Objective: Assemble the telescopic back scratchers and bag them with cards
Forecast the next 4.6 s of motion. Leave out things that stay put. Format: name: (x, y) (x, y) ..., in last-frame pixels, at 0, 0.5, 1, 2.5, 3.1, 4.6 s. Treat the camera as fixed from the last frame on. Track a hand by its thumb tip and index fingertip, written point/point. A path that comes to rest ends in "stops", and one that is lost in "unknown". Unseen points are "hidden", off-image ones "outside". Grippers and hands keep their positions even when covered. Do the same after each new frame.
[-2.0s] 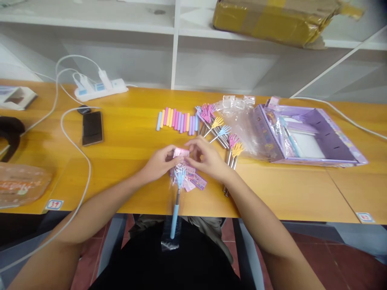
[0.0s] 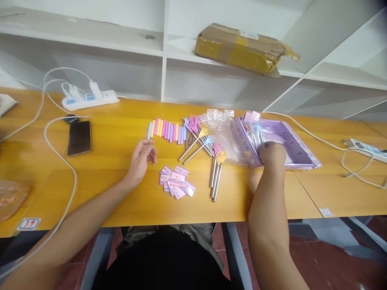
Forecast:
bagged blue back scratcher with pink card: (240, 123) (262, 141) stops
light blue handle sleeve: (150, 130) (150, 130) (150, 130) (166, 159) (165, 159) (159, 156)
telescopic metal scratcher with blue claw: (200, 149) (200, 149) (200, 149) (201, 149) (200, 147) (190, 147)
left hand: (153, 146)/(153, 145) (148, 145)/(150, 143) (146, 134)/(145, 130) (161, 162)/(163, 161) (160, 162)/(162, 161) (156, 158)/(161, 154)

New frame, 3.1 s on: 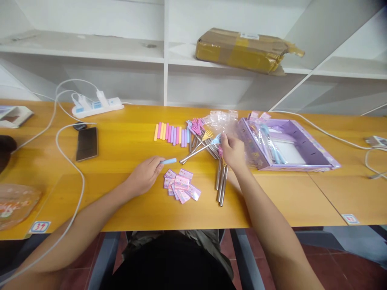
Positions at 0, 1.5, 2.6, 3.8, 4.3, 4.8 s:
light blue handle sleeve: (167, 162) (162, 159) (165, 165) hidden (114, 186) (138, 193)
telescopic metal scratcher with blue claw: (203, 149) (190, 149) (179, 159) hidden (206, 192) (210, 196)
left hand: (163, 165)/(165, 164) (158, 161)/(163, 157) (162, 167)/(167, 162) (180, 203)/(181, 195) (122, 190)/(120, 189) unknown
right hand: (223, 132)/(224, 147) (218, 140)/(219, 151) (188, 162)/(196, 163) (191, 198)/(189, 196) (281, 193)/(269, 189) (289, 201)/(291, 193)

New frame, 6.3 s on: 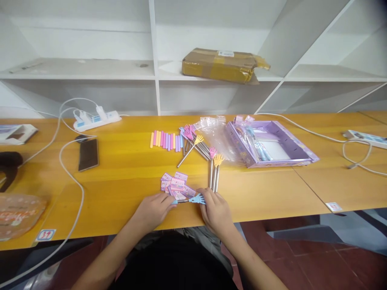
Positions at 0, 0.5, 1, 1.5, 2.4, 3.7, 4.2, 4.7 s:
light blue handle sleeve: (173, 202) (151, 193) (131, 197) (133, 203) (171, 208) (121, 195) (156, 188) (158, 161)
telescopic metal scratcher with blue claw: (189, 201) (197, 188) (207, 192) (206, 193) (190, 204) (200, 190) (197, 177) (168, 149)
left hand: (174, 204)/(172, 204) (150, 196)/(144, 200) (135, 199)/(131, 200) (138, 207)/(136, 204) (173, 208)/(172, 206) (124, 197)/(122, 195) (155, 191)/(155, 189) (160, 162)/(160, 166)
right hand: (203, 198)/(196, 192) (247, 189)/(237, 179) (274, 191)/(271, 184) (268, 186)/(265, 182) (204, 202)/(194, 194) (265, 188)/(263, 183) (238, 172)/(233, 166) (201, 140)/(199, 137)

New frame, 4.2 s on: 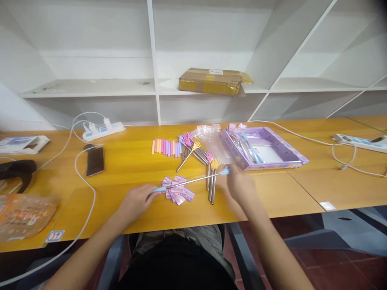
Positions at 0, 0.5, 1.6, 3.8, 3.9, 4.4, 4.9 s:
light blue handle sleeve: (158, 190) (160, 166) (161, 171) hidden hidden hidden hidden
telescopic metal scratcher with blue claw: (195, 180) (169, 154) (170, 159) (177, 166) (177, 167) (176, 169) (174, 172)
clear plastic sleeve bag: hidden hidden (225, 137) (132, 164) (133, 164) (129, 161) (132, 158)
left hand: (157, 192)/(158, 191) (162, 166)/(162, 170) (161, 173)/(162, 163) unknown
right hand: (233, 175)/(229, 169) (198, 146)/(197, 143) (229, 143)/(229, 144) (178, 169)/(182, 176) (177, 169)/(182, 177) (176, 172)/(182, 179) (175, 174)/(179, 181)

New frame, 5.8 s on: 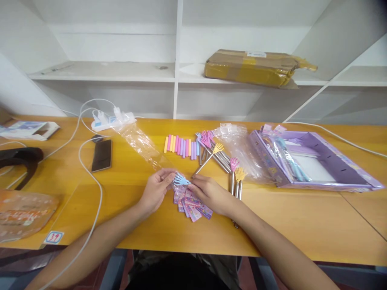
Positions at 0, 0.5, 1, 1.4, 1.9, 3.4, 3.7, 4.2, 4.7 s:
telescopic metal scratcher with blue claw: (186, 182) (188, 179) (178, 175) (169, 172) (155, 166) (172, 156) (170, 154) (170, 154) (175, 159)
clear plastic sleeve bag: (145, 148) (151, 148) (146, 149) (156, 160) (148, 160) (172, 159) (170, 158) (170, 156) (176, 162)
left hand: (176, 174)/(175, 173) (174, 171)/(173, 171) (169, 167)/(167, 166) (174, 172)/(176, 172) (172, 173)/(174, 173) (188, 193)/(189, 183) (187, 189)/(188, 186) (188, 191)/(187, 198) (191, 195)/(189, 204)
right hand: (187, 185)/(194, 194) (190, 182)/(196, 192) (189, 182)/(198, 194) (186, 183)/(195, 194) (187, 192)/(190, 193) (187, 191)/(188, 190) (187, 187)/(189, 187) (187, 190)/(195, 190) (189, 195)/(188, 200)

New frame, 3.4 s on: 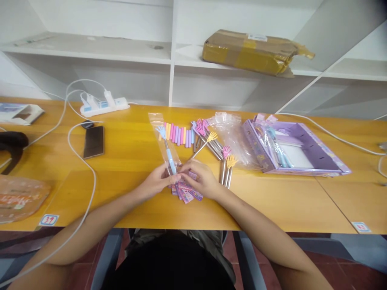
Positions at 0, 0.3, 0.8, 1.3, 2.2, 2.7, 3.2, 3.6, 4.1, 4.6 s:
light blue handle sleeve: (172, 164) (173, 166) (175, 166) (179, 169) (179, 235) (173, 241) (171, 248) stops
telescopic metal scratcher with blue claw: (166, 143) (164, 140) (164, 141) (169, 145) (175, 199) (173, 208) (170, 218) (174, 217) stops
clear plastic sleeve bag: (166, 145) (164, 144) (164, 142) (170, 148) (177, 213) (173, 219) (170, 223) (174, 220) stops
pink label card: hidden hidden hidden hidden (189, 176) (187, 175) (190, 166) (181, 172) (182, 171) (182, 175)
left hand: (181, 177)/(182, 168) (180, 174)/(181, 171) (181, 176)/(180, 182) (184, 179)/(181, 187) (173, 167)/(172, 155) (177, 169)/(174, 168) (177, 167)/(174, 171) (175, 171)/(179, 168) (181, 181)/(181, 167) (177, 172)/(178, 166)
right hand: (180, 175)/(181, 175) (180, 172)/(182, 172) (180, 175)/(187, 175) (182, 179)/(181, 184) (175, 215)/(177, 214) (185, 189)/(190, 178) (190, 171)/(198, 170) (183, 175)/(187, 173) (184, 173)/(186, 169) (184, 178)/(180, 174)

